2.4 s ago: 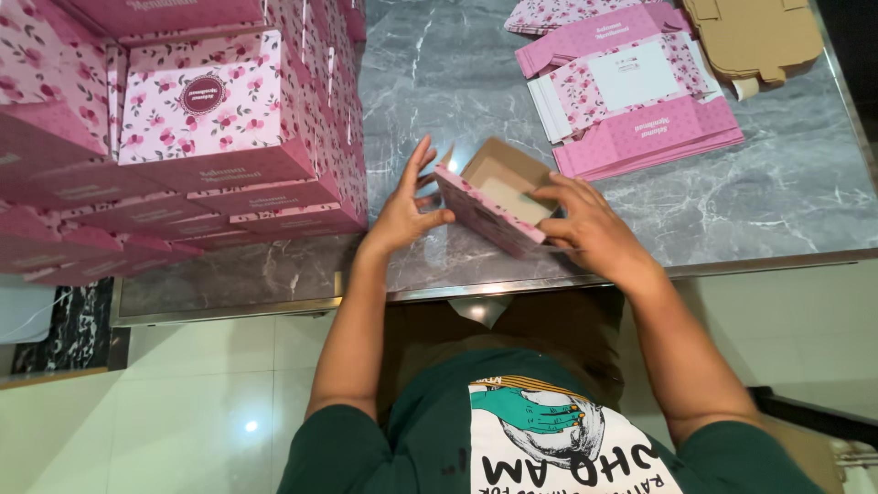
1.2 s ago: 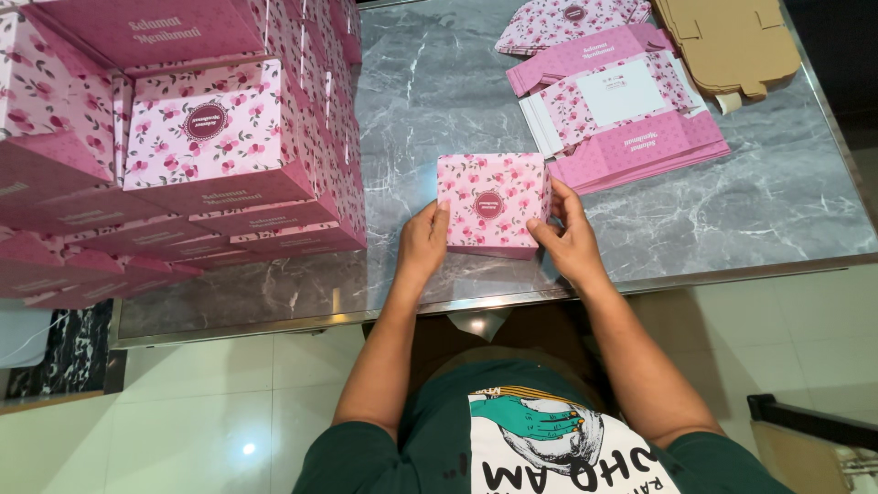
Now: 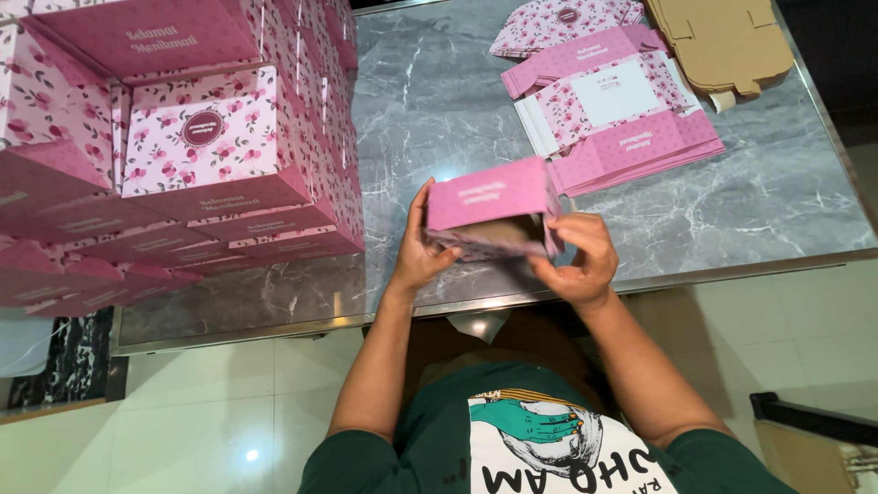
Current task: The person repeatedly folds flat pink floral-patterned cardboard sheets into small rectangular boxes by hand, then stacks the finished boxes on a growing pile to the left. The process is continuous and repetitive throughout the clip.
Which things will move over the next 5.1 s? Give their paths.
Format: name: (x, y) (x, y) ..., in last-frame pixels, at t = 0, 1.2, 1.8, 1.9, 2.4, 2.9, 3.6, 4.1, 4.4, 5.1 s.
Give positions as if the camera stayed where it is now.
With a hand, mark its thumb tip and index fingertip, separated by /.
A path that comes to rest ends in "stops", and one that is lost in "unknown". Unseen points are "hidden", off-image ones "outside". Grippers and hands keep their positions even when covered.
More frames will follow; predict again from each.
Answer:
pink floral cardboard box: (491, 210) (495, 198) (483, 218) (483, 219) (457, 138) (215, 97) (153, 89) stops
pink floral cardboard box: (606, 89) (606, 89) (606, 89) (606, 89) (606, 89) (606, 89) (606, 89) (606, 89) (609, 84) (595, 53)
left hand: (460, 251)/(431, 183) (461, 210)/(441, 168) (445, 206)/(438, 180) (442, 198)/(436, 181) (453, 223)/(412, 173) (264, 160)/(113, 112) (431, 193)/(428, 170) (526, 206)/(515, 160) (520, 201)/(516, 163) (506, 181)/(505, 151)
right hand: (530, 250)/(564, 230) (538, 211)/(535, 194) (526, 220)/(528, 185) (524, 216)/(533, 175) (522, 153)/(510, 107) (306, 67)/(297, 39) (425, 140)/(417, 110) (583, 189)/(568, 151) (578, 171)/(574, 164) (650, 80)/(663, 92)

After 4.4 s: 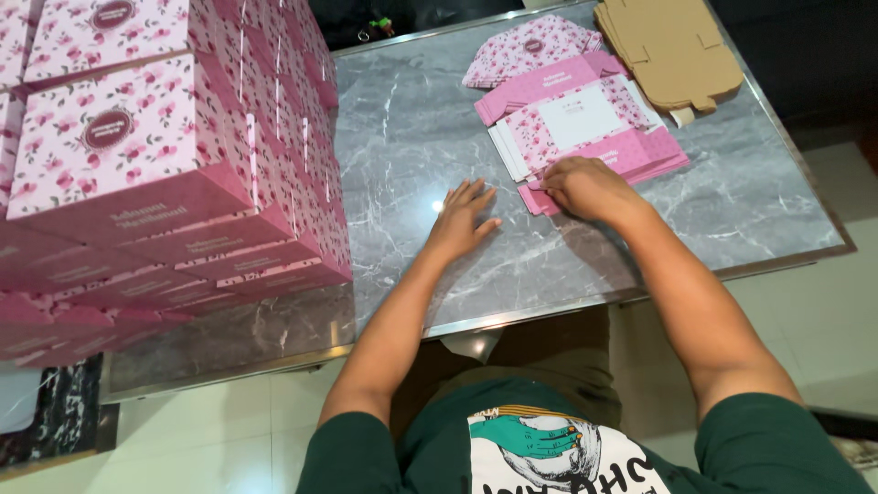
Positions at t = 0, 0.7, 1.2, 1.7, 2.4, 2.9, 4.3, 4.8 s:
pink floral cardboard box: (572, 110) (556, 83) (495, 150) (446, 204) (453, 200) (461, 210) (456, 207) (460, 202)
left hand: (499, 224)/(493, 188) (484, 206)/(480, 178) (408, 172)/(422, 163) (353, 247)/(383, 228) (502, 298)/(469, 241) (461, 264)/(456, 245) (431, 177)/(383, 151) (404, 166)/(405, 147)
right hand: (551, 193)/(547, 187) (609, 106)/(622, 116) (632, 181)/(620, 163) (522, 262)/(528, 255) (493, 283)/(547, 217) (501, 219)/(504, 191) (467, 178)/(490, 110) (523, 151)/(534, 114)

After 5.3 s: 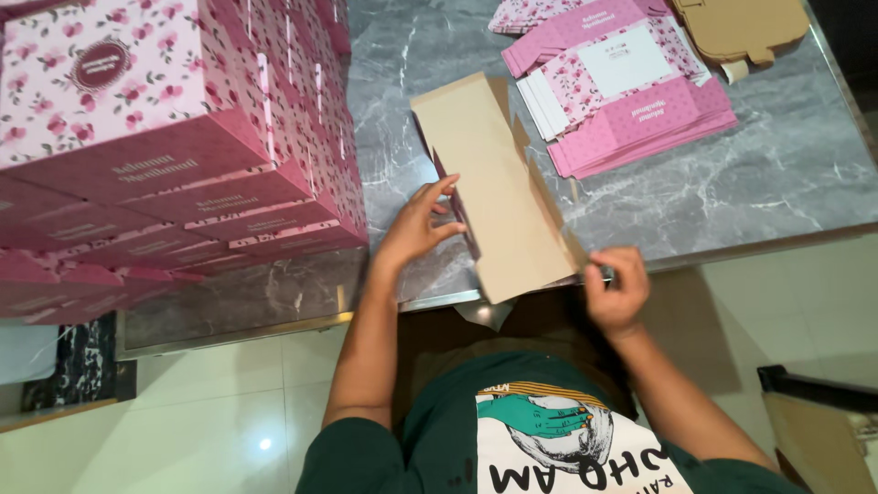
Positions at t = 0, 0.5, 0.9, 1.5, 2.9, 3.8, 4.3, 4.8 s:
pink floral cardboard box: (494, 189) (507, 188) (505, 178) (503, 180) (485, 197) (537, 164) (522, 151) (507, 147)
left hand: (465, 231)/(456, 177) (495, 213)/(487, 207) (510, 208)/(499, 202) (515, 213)/(509, 212) (522, 204)/(538, 224) (499, 208)/(495, 207) (522, 217)/(512, 203) (525, 220)/(514, 210)
right hand: (589, 261)/(594, 253) (565, 273)/(577, 262) (571, 239)/(584, 237) (559, 239)/(575, 238) (563, 247)/(557, 231) (573, 183)/(579, 167) (544, 199)/(554, 189) (548, 211)/(550, 203)

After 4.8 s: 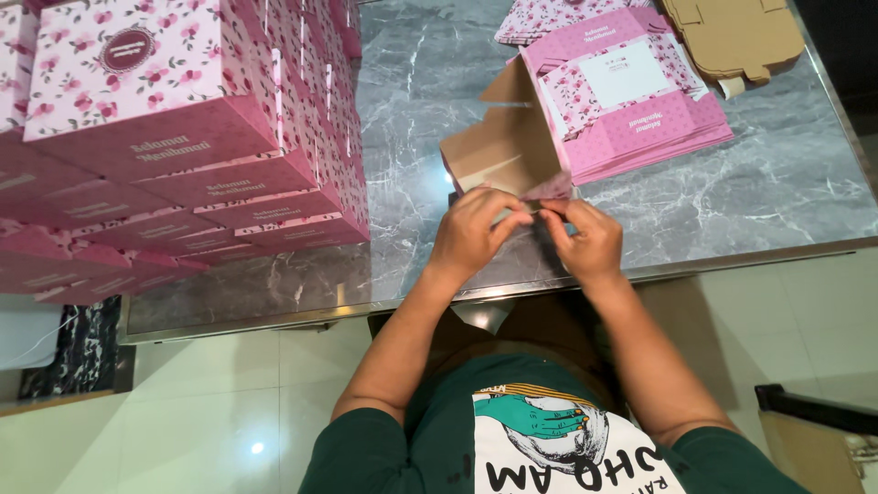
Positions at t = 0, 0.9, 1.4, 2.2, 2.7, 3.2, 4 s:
pink floral cardboard box: (510, 148) (503, 200) (520, 203) (519, 206) (572, 174) (513, 227) (504, 193)
left hand: (525, 218)/(515, 208) (445, 175)/(469, 153) (498, 204)/(526, 211) (467, 225)/(500, 197) (530, 258)/(535, 237) (460, 229)/(434, 166) (463, 198)/(448, 173)
right hand: (548, 212)/(550, 204) (510, 269)/(522, 238) (549, 217)/(542, 201) (535, 209)/(541, 198) (530, 203)/(539, 187) (572, 265)/(543, 229) (546, 216)/(579, 162)

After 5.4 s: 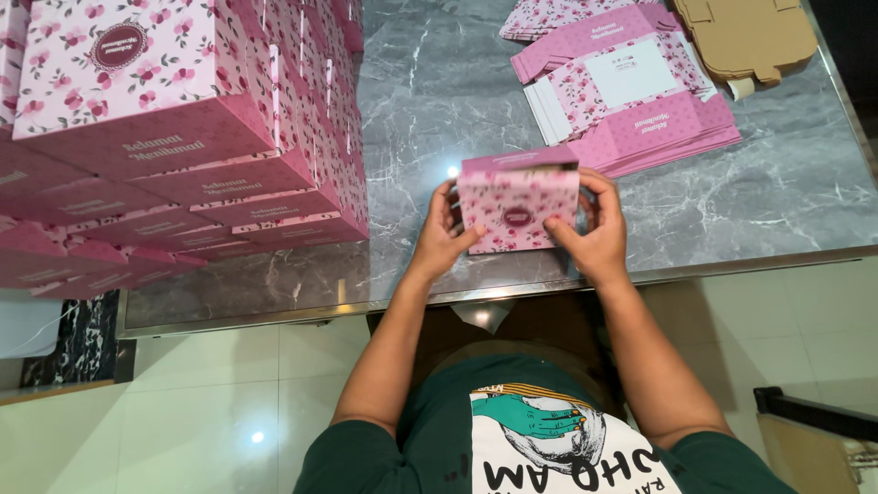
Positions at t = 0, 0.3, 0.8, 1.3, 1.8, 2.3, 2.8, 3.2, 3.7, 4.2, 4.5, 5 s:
pink floral cardboard box: (519, 203) (496, 208) (491, 197) (501, 198) (503, 196) (486, 176) (435, 60) (415, 23) (397, 8) (393, 17) stops
pink floral cardboard box blank: (621, 70) (621, 70) (621, 70) (621, 70) (621, 70) (621, 70) (621, 70) (621, 70) (621, 70) (621, 70) (618, 80) (643, 81)
left hand: (484, 228)/(456, 179) (472, 244)/(436, 169) (457, 234)/(437, 161) (460, 214)/(445, 162) (463, 215)/(448, 164) (462, 173)/(415, 132) (481, 104)/(449, 62) (459, 61)/(428, 24) (448, 42)/(412, 3) (545, 163)/(540, 127) (526, 195)/(526, 155) (484, 188)/(480, 169)
right hand: (545, 220)/(576, 176) (541, 245)/(557, 220) (541, 231)/(554, 194) (548, 213)/(547, 197) (550, 204)/(551, 188) (525, 169)/(534, 133) (485, 134)/(504, 89) (476, 90)/(490, 50) (547, 117)/(550, 75) (580, 189)/(575, 144) (591, 160)/(593, 158) (744, 139)/(735, 107)

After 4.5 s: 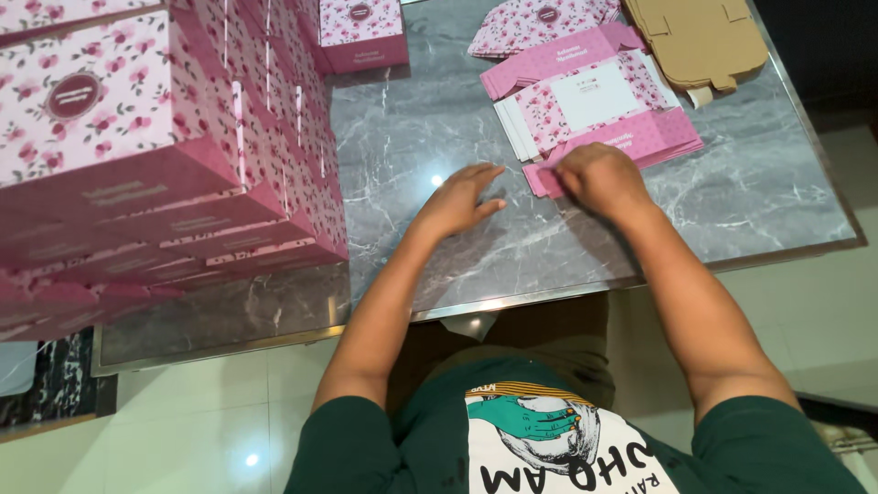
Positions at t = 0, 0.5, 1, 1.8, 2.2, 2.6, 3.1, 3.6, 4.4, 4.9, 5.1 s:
pink floral cardboard box blank: (586, 89) (609, 91) (462, 184) (469, 171) (471, 181) (482, 195) (472, 190) (488, 191) (479, 190) (492, 196) (489, 191)
left hand: (502, 206)/(500, 166) (459, 201)/(456, 182) (377, 229)/(397, 202) (500, 239)/(462, 198) (509, 260)/(476, 212) (382, 209)/(367, 185) (373, 130)/(392, 118) (498, 173)/(459, 131) (420, 178)/(422, 161) (471, 227)/(460, 199) (465, 210)/(456, 202)
right hand: (562, 169)/(565, 167) (703, 148)/(693, 117) (576, 231)/(582, 221) (514, 256)/(522, 228) (502, 247)/(521, 193) (523, 194)/(555, 137) (561, 88)/(563, 75) (543, 109)/(580, 88) (567, 152)/(575, 123) (502, 323)/(501, 293) (516, 294)/(516, 284)

